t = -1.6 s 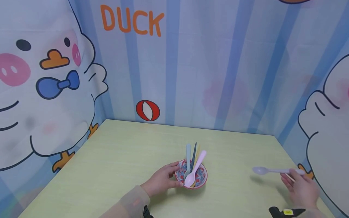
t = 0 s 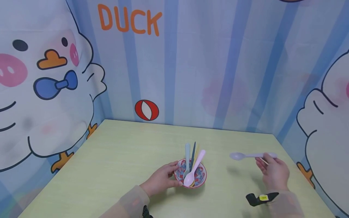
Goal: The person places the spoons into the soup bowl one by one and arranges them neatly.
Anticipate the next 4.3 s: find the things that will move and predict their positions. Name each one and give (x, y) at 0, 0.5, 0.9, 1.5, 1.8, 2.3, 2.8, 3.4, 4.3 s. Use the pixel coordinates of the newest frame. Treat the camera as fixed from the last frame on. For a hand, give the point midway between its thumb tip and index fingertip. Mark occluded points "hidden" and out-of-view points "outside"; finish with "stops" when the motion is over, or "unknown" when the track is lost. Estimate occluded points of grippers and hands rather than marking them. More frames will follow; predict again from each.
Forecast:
light purple plastic spoon: (253, 156) (245, 154) (239, 152) (230, 151) (226, 152) (220, 152) (215, 155) (209, 160) (202, 167)
right hand: (258, 149) (251, 147) (245, 145) (237, 143) (233, 143) (228, 143) (221, 146) (216, 149) (209, 154)

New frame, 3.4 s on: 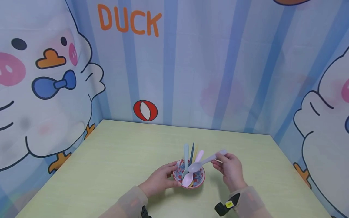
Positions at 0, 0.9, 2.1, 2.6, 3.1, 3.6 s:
light purple plastic spoon: (207, 160) (200, 167) (197, 169) stops
right hand: (214, 149) (208, 155) (202, 155) (201, 155) (202, 154) (212, 157)

